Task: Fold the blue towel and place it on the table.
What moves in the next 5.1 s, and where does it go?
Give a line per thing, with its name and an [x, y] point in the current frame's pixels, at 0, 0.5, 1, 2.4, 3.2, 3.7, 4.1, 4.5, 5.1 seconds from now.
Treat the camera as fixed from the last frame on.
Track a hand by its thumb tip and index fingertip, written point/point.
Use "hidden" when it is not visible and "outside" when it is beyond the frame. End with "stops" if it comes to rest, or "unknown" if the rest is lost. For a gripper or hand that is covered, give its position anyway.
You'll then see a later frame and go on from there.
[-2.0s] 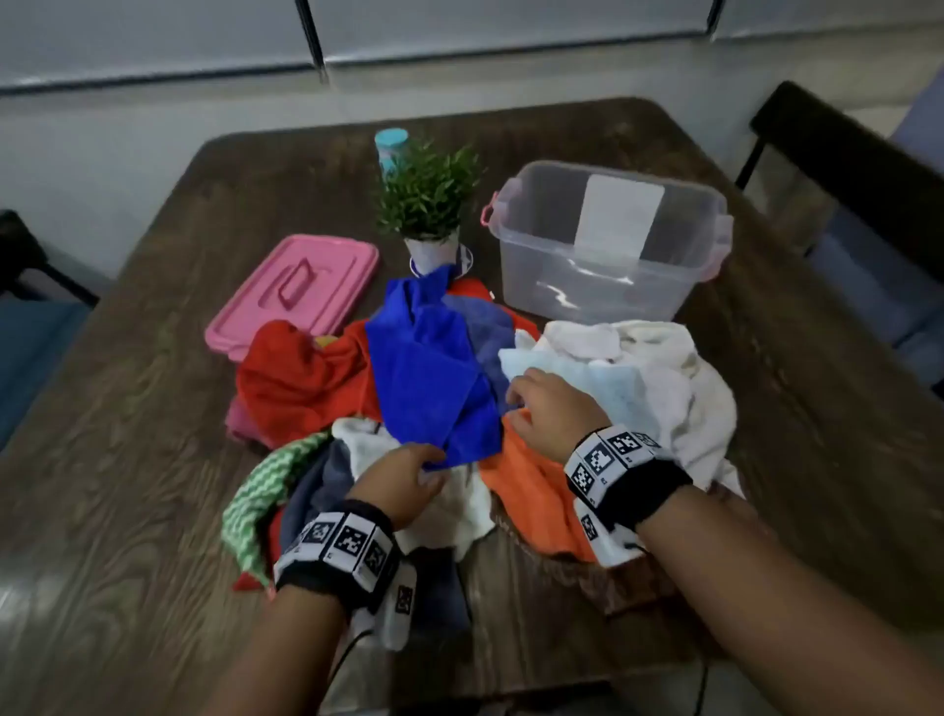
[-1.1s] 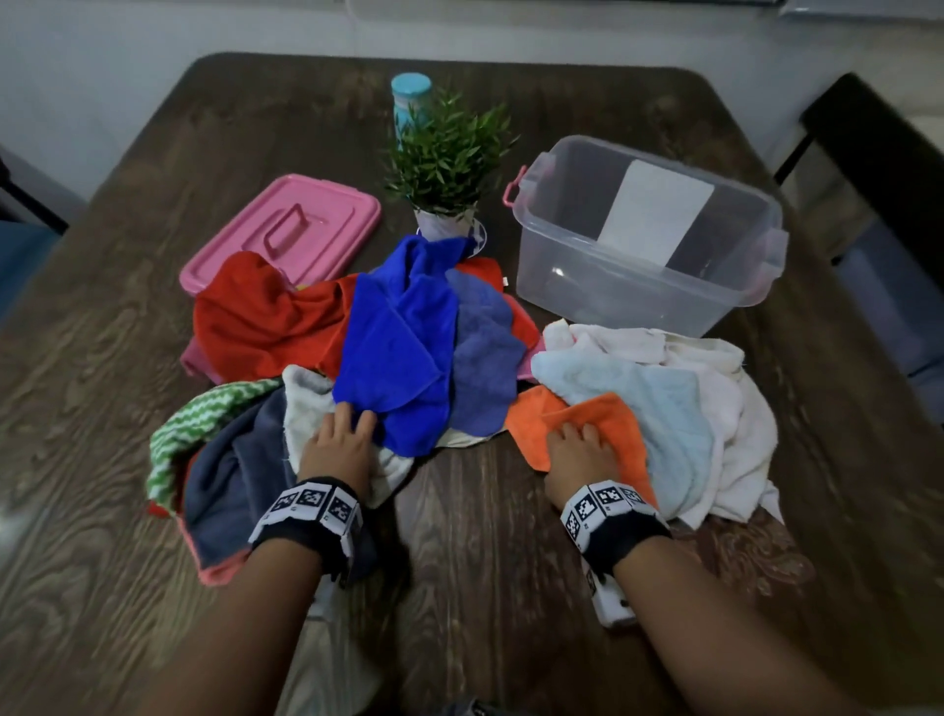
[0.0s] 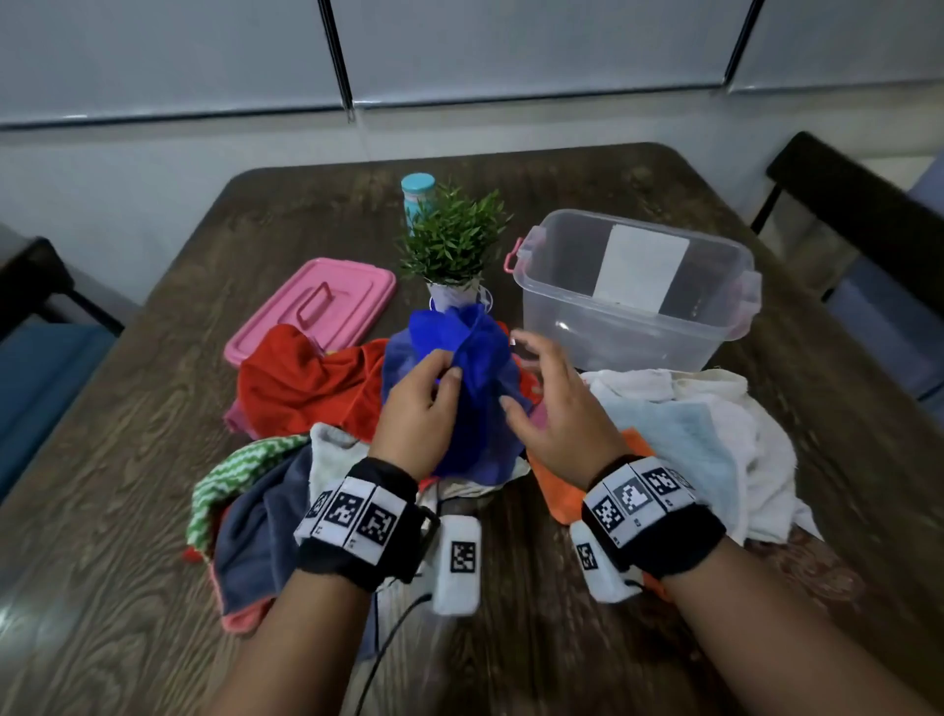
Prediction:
bright blue towel: [465, 376] [496, 389] [494, 377] [483, 511] [490, 487] [488, 488] [485, 486] [481, 486] [539, 572]
orange towel: [575, 480] [575, 480] [575, 480] [575, 480] [676, 496] [737, 504] [734, 522] stops
light blue towel: [686, 443] [686, 443] [686, 443] [686, 443] [714, 453] [781, 465] [773, 457] stops
white towels: [749, 431] [749, 431] [749, 431] [749, 431] [762, 426] [824, 426] stops
left hand: [459, 371]/[460, 392] [516, 373]/[494, 339] [367, 406]/[390, 388] [423, 498]/[419, 520] [460, 543]/[453, 500] [471, 538]/[454, 502] [482, 533]/[464, 513] [437, 547]/[414, 545] [456, 576]/[431, 565]
right hand: [506, 398]/[510, 338] [540, 326]/[524, 320] [600, 298]/[581, 289] [550, 512]/[560, 521] [570, 468]/[612, 434] [631, 463]/[674, 433] [591, 479]/[599, 463] [564, 518]/[579, 524] [624, 575]/[648, 541]

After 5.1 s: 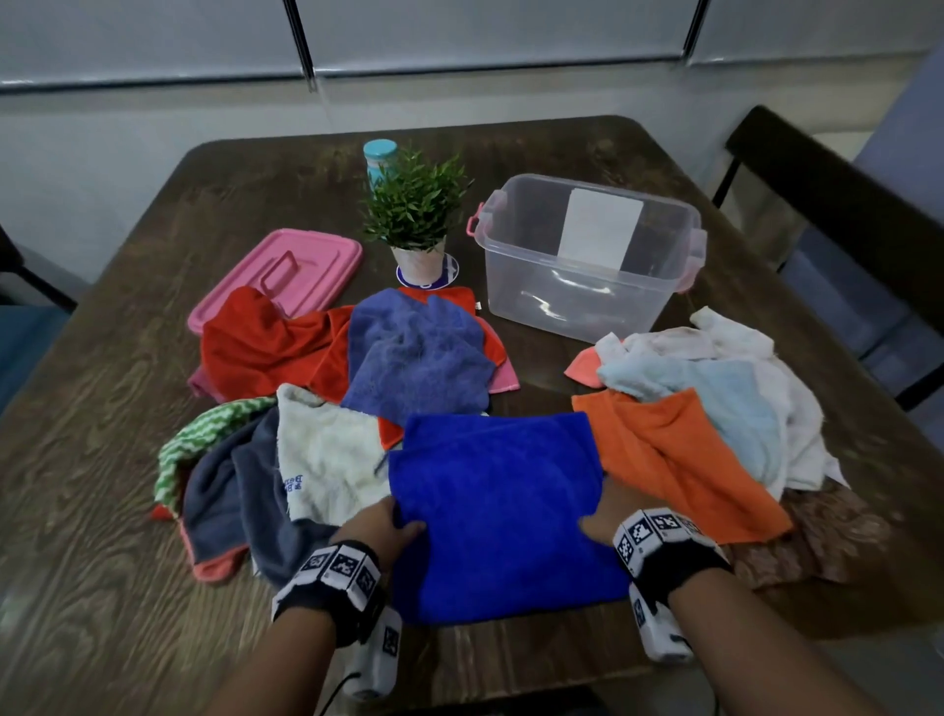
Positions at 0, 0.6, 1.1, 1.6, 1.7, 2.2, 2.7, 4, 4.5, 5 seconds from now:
bright blue towel: [501, 514] [496, 513] [496, 513] [496, 513] [496, 513] [496, 513] [496, 513] [483, 530] [483, 527] [484, 515]
dark blue towel: [416, 354] [411, 343] [379, 339] [345, 323] [336, 322] [347, 348] stops
white towel with blue logo: [330, 455] [330, 455] [307, 430] [318, 438] [310, 446] [303, 450] stops
gray towel with pink trim: [239, 495] [239, 495] [231, 481] [258, 500] [255, 502] [233, 504] stops
green zigzag cloth: [195, 435] [195, 435] [190, 436] [187, 447] [180, 448] [174, 455] stops
orange-red towel with tag: [465, 310] [465, 310] [434, 316] [413, 315] [409, 323] [421, 326] stops
left hand: [424, 522]/[400, 514] [459, 418]/[488, 391] [422, 411]/[412, 381] [353, 375]/[344, 361] [317, 376]/[320, 375] [454, 462]/[440, 441] [439, 516]/[429, 471] [396, 479]/[384, 466] [392, 467]/[385, 476] [397, 471]/[383, 441]
right hand: [580, 512]/[603, 482] [534, 494]/[534, 442] [539, 491]/[539, 432] [538, 489]/[538, 434] [538, 489]/[537, 435] [534, 481]/[531, 437] [548, 480]/[558, 476] [556, 464]/[566, 461] [562, 448]/[567, 451] [565, 452]/[581, 436]

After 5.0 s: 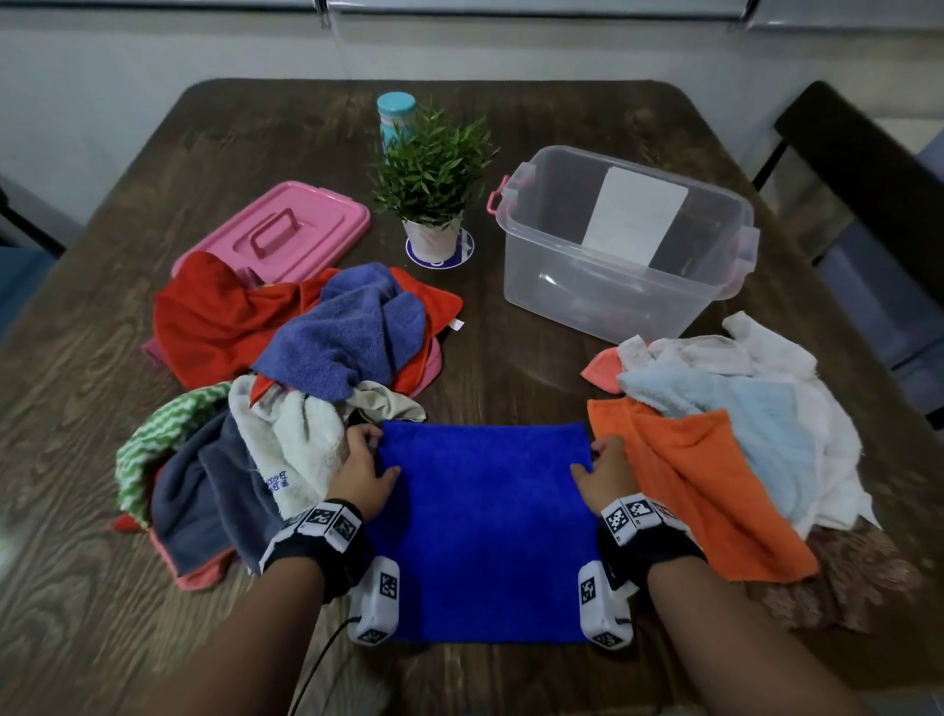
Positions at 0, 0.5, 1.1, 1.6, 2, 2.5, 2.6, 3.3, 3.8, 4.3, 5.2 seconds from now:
bright blue towel: [484, 528] [486, 527] [486, 527] [491, 520] [487, 520] [484, 501] [484, 503] [497, 512] [497, 485] [499, 487] [499, 479]
left hand: [394, 469]/[381, 437] [399, 490]/[399, 443] [396, 522]/[382, 507] [403, 592]/[379, 569] [394, 540]/[365, 521] [400, 551]/[402, 492] [386, 537]/[394, 491] [383, 537]/[385, 545] [388, 455]/[392, 462] [397, 484]/[404, 479] [416, 481]/[403, 425]
right hand: [576, 463]/[594, 446] [576, 482]/[599, 472] [573, 513]/[596, 513] [570, 566]/[615, 538] [575, 562]/[598, 534] [590, 508]/[567, 489] [586, 515]/[572, 496] [602, 514]/[608, 524] [600, 461]/[605, 474] [596, 457]/[602, 466] [590, 449]/[605, 443]

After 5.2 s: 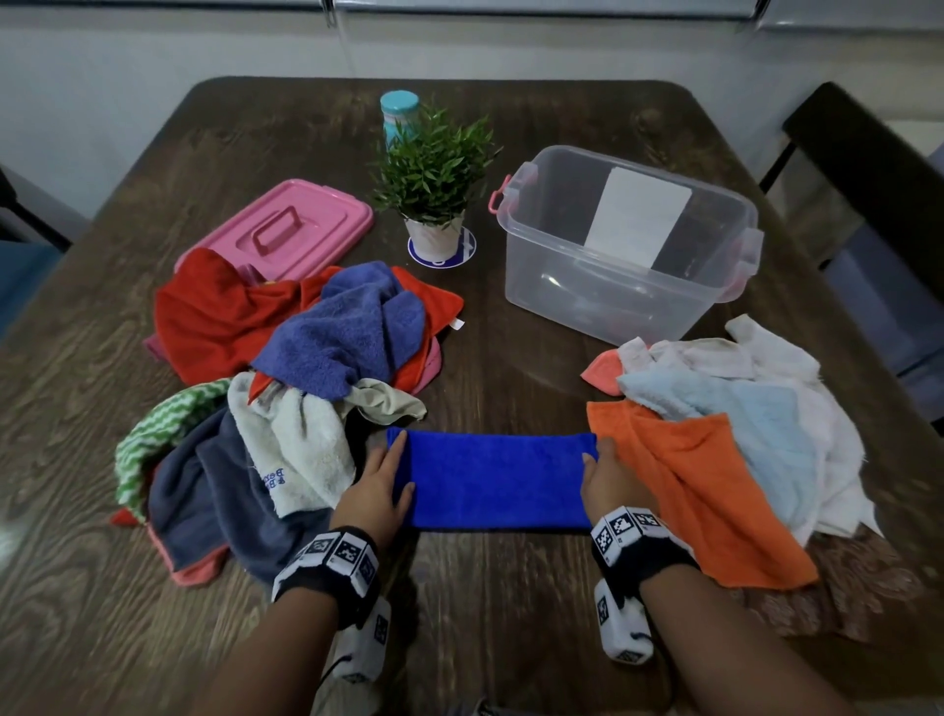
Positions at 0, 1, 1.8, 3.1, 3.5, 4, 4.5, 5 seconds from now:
bright blue towel: [496, 480] [488, 484] [496, 485] [452, 471] [450, 473] [454, 476] [454, 476] [468, 486]
left hand: [413, 480]/[401, 424] [446, 501]/[410, 441] [453, 504]/[414, 448] [425, 461]/[411, 407] [414, 468]/[417, 420] [447, 482]/[448, 443] [452, 483]/[426, 443] [446, 492]/[435, 432]
right hand: [588, 451]/[603, 444] [538, 477]/[556, 437] [569, 461]/[598, 439] [459, 514]/[484, 431] [445, 524]/[478, 440] [461, 485]/[467, 462] [453, 496]/[468, 432] [477, 464]/[504, 441]

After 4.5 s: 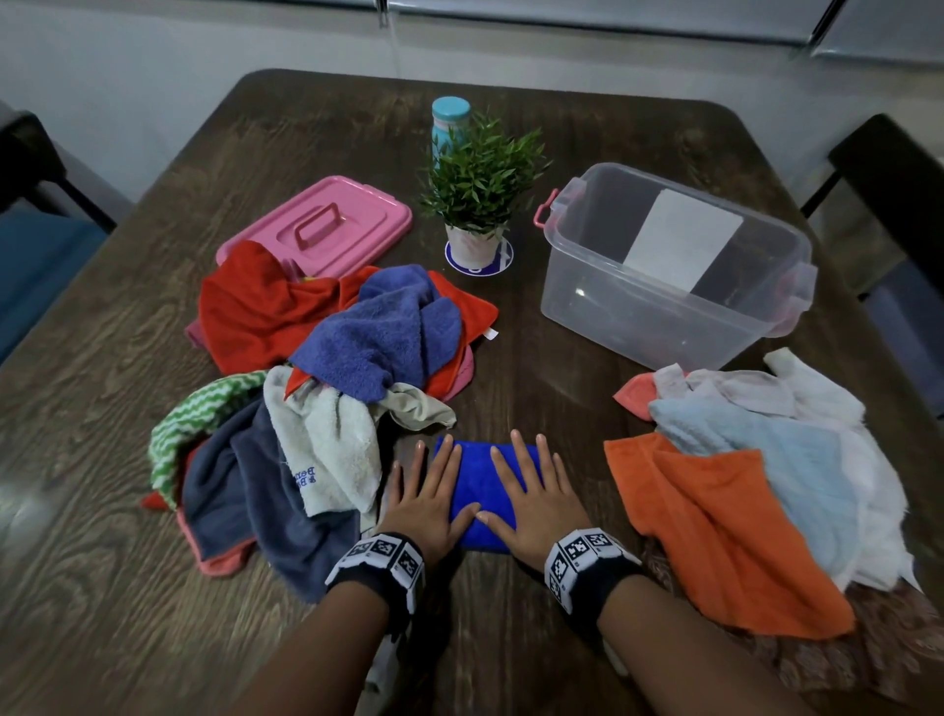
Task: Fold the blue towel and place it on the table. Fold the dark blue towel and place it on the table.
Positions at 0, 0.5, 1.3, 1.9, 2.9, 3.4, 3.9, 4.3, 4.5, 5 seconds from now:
bright blue towel: [482, 493] [494, 501] [555, 362] [558, 370] stops
dark blue towel: [381, 331] [381, 331] [381, 331] [401, 307] [480, 385] [478, 284] [496, 502] [496, 503] [505, 526] [496, 524]
left hand: [480, 497]/[453, 453] [477, 507]/[465, 443] [414, 421]/[416, 387] [390, 322]/[387, 320] [408, 174]/[409, 198] [325, 170]/[344, 212] [409, 505]/[395, 526] [442, 504]/[439, 482] [448, 516]/[436, 511] [435, 459]/[440, 437]
right hand: [482, 512]/[498, 446] [504, 479]/[531, 458] [558, 390]/[568, 396] [479, 398]/[476, 384] [542, 339]/[559, 340] [651, 261]/[673, 260] [588, 519]/[584, 526] [571, 505]/[577, 476] [595, 501]/[600, 498] [553, 522]/[550, 498]

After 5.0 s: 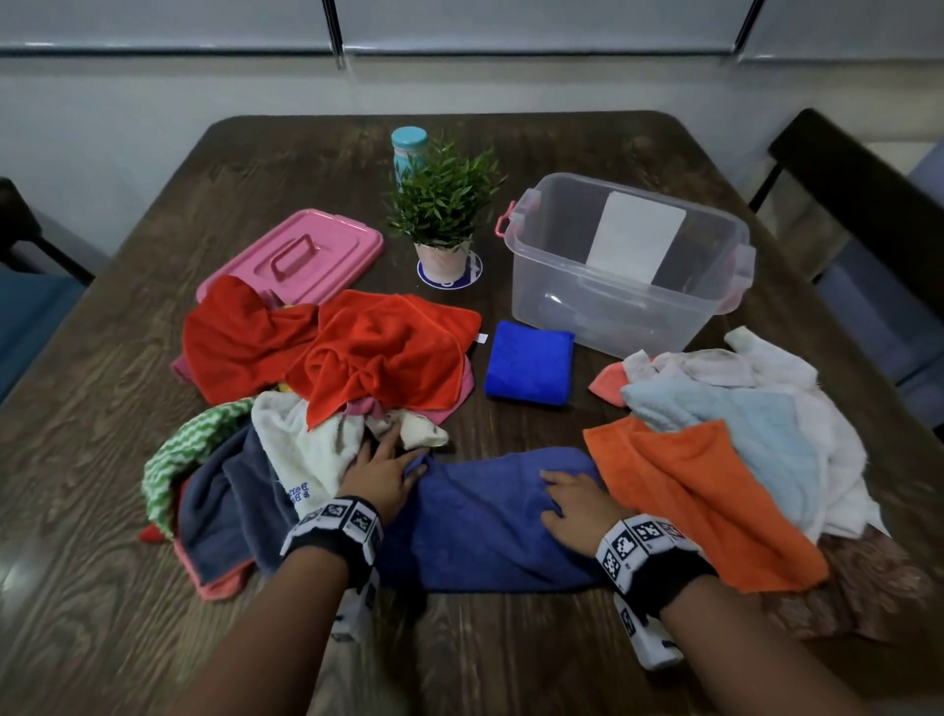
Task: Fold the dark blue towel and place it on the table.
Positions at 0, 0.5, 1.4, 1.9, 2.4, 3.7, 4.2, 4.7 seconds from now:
left hand: [423, 462]/[427, 442] [421, 477]/[418, 483] [383, 502]/[374, 515] [390, 547]/[386, 477] [416, 551]/[418, 492] [401, 534]/[384, 468] [412, 516]/[397, 462] [455, 554]/[428, 507]
right hand: [541, 509]/[537, 488] [557, 491]/[566, 488] [587, 484]/[596, 487] [593, 504]/[606, 497] [582, 490]/[600, 479] [578, 484]/[566, 472] [560, 493]/[559, 448] [530, 542]/[548, 478]

